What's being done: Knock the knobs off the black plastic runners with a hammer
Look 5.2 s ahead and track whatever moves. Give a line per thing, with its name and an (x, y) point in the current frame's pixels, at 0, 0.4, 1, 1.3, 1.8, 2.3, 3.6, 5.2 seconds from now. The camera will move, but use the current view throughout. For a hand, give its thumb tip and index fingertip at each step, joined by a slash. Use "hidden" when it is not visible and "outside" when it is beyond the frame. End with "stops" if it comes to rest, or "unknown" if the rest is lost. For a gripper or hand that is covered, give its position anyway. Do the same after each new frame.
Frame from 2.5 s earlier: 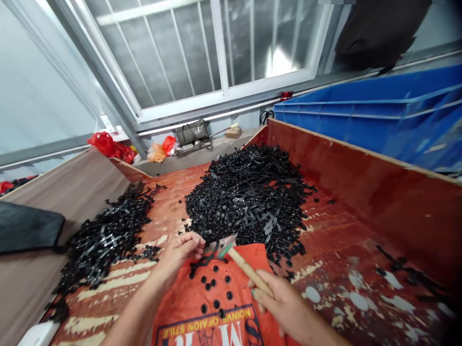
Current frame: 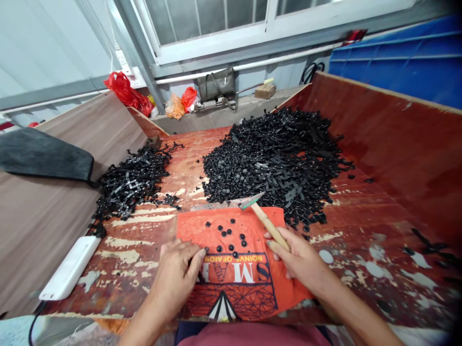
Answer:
green-headed hammer with wooden handle: (266, 222) (266, 224) (260, 225) (255, 228) (257, 229) (249, 246) (259, 235) (240, 233)
branched black plastic runner: (200, 262) (209, 262) (210, 262) (211, 263) (212, 264) (212, 265) (190, 230) (194, 219)
left hand: (207, 251)/(199, 271) (211, 248)/(204, 268) (213, 247)/(201, 264) (213, 248)/(202, 266) (214, 247)/(203, 266) (213, 249)/(205, 268) (202, 232)/(203, 236) (205, 220)/(204, 227)
right hand: (267, 242)/(263, 238) (267, 242)/(264, 239) (268, 241)/(270, 252) (266, 241)/(255, 237) (268, 243)/(266, 253) (267, 258)/(246, 235) (276, 252)/(260, 226) (256, 245)/(238, 224)

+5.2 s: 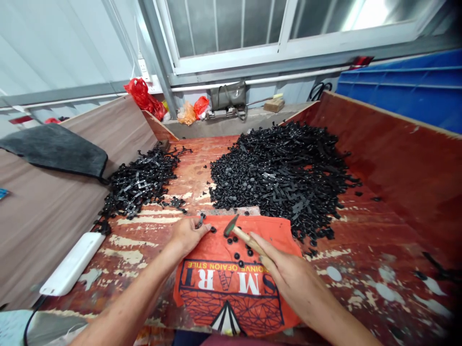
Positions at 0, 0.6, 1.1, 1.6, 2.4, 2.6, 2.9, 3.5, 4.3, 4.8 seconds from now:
green-headed hammer with wooden handle: (249, 241) (254, 223) (265, 241) (262, 242) (264, 238) (272, 230) (291, 255) stops
branched black plastic runner: (201, 223) (194, 222) (209, 224) (212, 226) (202, 226) (192, 234) (179, 248) (174, 250) (200, 256) (203, 257)
small round black knob: hidden hidden hidden hidden hidden hidden (231, 244) (206, 238) (220, 261) (223, 266)
left hand: (212, 225)/(210, 233) (205, 224)/(204, 229) (222, 227)/(218, 234) (222, 229)/(217, 239) (215, 226)/(210, 236) (204, 234)/(199, 246) (189, 244)/(185, 260) (189, 249)/(186, 247) (218, 260)/(214, 253) (225, 268)/(215, 257)
right hand: (265, 254)/(247, 231) (264, 239)/(252, 215) (276, 255)/(262, 236) (277, 256)/(263, 237) (279, 251)/(272, 247) (283, 244)/(280, 244) (240, 233)/(236, 235) (204, 231)/(203, 235) (222, 253)/(220, 266) (221, 258)/(223, 275)

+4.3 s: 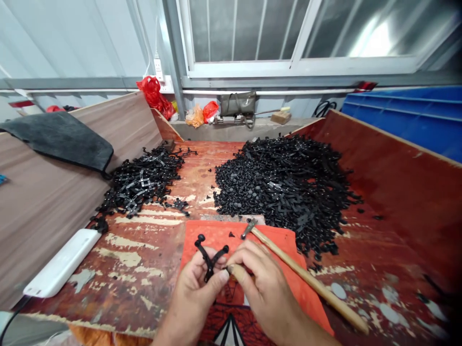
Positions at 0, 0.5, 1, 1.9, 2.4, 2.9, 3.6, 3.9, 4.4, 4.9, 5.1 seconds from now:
green-headed hammer with wooden handle: (292, 264) (292, 264) (292, 264) (292, 264) (292, 264) (292, 264) (292, 264) (274, 247) (288, 242) (274, 261) (273, 267)
branched black plastic runner: (209, 263) (213, 264) (217, 270) (192, 267) (194, 250) (207, 245) (208, 247) stops
small round black knob: (230, 270) (233, 275) (229, 269) (224, 259) (219, 258) stops
left hand: (229, 269)/(223, 261) (237, 279)/(225, 266) (226, 263)/(228, 258) (205, 257)/(208, 252) (209, 242)/(204, 256) (224, 248)/(215, 250) (221, 252)/(209, 257) (217, 253)/(211, 256) (212, 253)/(207, 259) (210, 253)/(208, 256) (210, 253)/(208, 253)
right hand: (233, 262)/(230, 275) (232, 267)/(233, 286) (251, 298)/(254, 318) (228, 259)/(229, 268) (221, 258)/(222, 261) (223, 258)/(224, 261) (222, 257)/(224, 260) (276, 256)/(280, 253) (309, 260)/(302, 248) (300, 295)/(278, 259) (299, 298)/(281, 288)

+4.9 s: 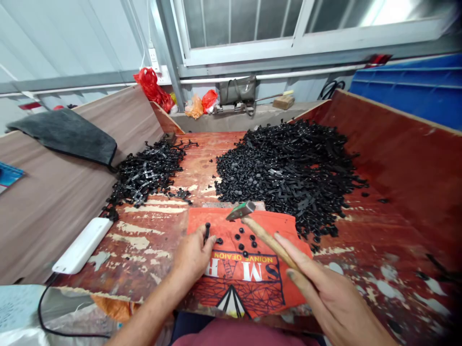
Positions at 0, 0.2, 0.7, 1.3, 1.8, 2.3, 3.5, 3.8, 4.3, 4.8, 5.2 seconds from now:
green-headed hammer with wooden handle: (271, 242) (271, 248) (261, 253) (251, 245) (249, 248) (267, 236) (233, 240) (250, 230) (239, 239) (223, 206) (209, 220)
branched black plastic runner: (208, 234) (208, 234) (208, 234) (208, 233) (209, 232) (207, 231) (229, 251) (235, 239) (225, 253) (197, 258) (181, 256)
left hand: (211, 237)/(211, 239) (212, 237)/(211, 237) (212, 236)/(210, 235) (211, 236)/(209, 236) (211, 236)/(209, 235) (212, 229)/(209, 239) (224, 219)/(227, 228) (214, 228)/(220, 241) (237, 252)/(232, 259) (208, 259)/(200, 259) (195, 265)/(192, 268)
right hand: (293, 269)/(273, 238) (292, 271)/(277, 265) (285, 273)/(268, 268) (274, 269)/(254, 241) (273, 269)/(252, 241) (280, 256)/(266, 228) (235, 272)/(234, 261) (248, 257)/(248, 255) (245, 270)/(243, 269) (233, 215)/(234, 214) (220, 227)/(224, 226)

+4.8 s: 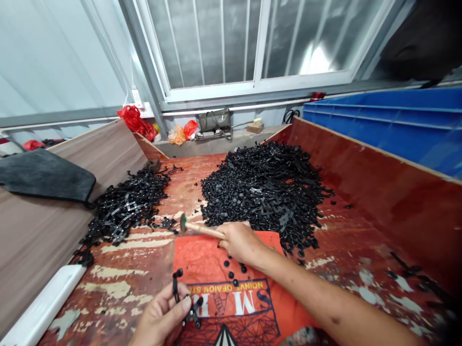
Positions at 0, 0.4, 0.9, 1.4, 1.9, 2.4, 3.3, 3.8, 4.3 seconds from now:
green-headed hammer with wooden handle: (209, 232) (196, 248) (238, 233) (258, 263) (239, 255) (225, 263) (271, 266) (265, 267) (259, 267)
branched black plastic runner: (183, 297) (166, 298) (189, 256) (198, 256) (197, 257) (195, 258) (214, 256) stops
left hand: (194, 296)/(186, 298) (181, 307)/(179, 311) (202, 259)/(195, 261) (207, 252)/(201, 258) (208, 253)/(201, 258) (206, 254)/(200, 259) (224, 257)/(215, 250) (229, 255)/(214, 251) (229, 252)/(215, 248)
right hand: (219, 240)/(220, 239) (208, 256)/(212, 253) (245, 244)/(237, 240) (273, 278)/(257, 261) (255, 270)/(238, 245) (246, 276)/(226, 254) (287, 282)/(271, 258) (290, 290)/(268, 259) (284, 284)/(260, 258)

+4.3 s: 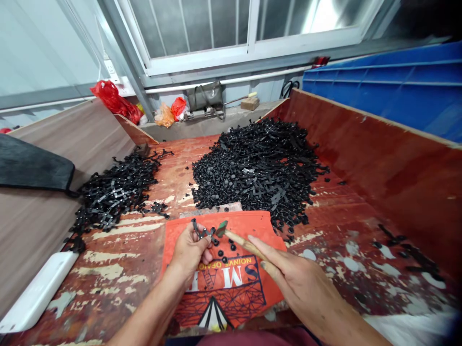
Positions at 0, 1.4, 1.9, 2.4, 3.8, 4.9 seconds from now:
green-headed hammer with wooden handle: (245, 245) (254, 235) hidden hidden (254, 229) (243, 240)
branched black plastic runner: hidden hidden hidden (240, 164) (204, 179) (208, 267)
right hand: (269, 260)/(246, 237) (259, 255)/(251, 248) unknown

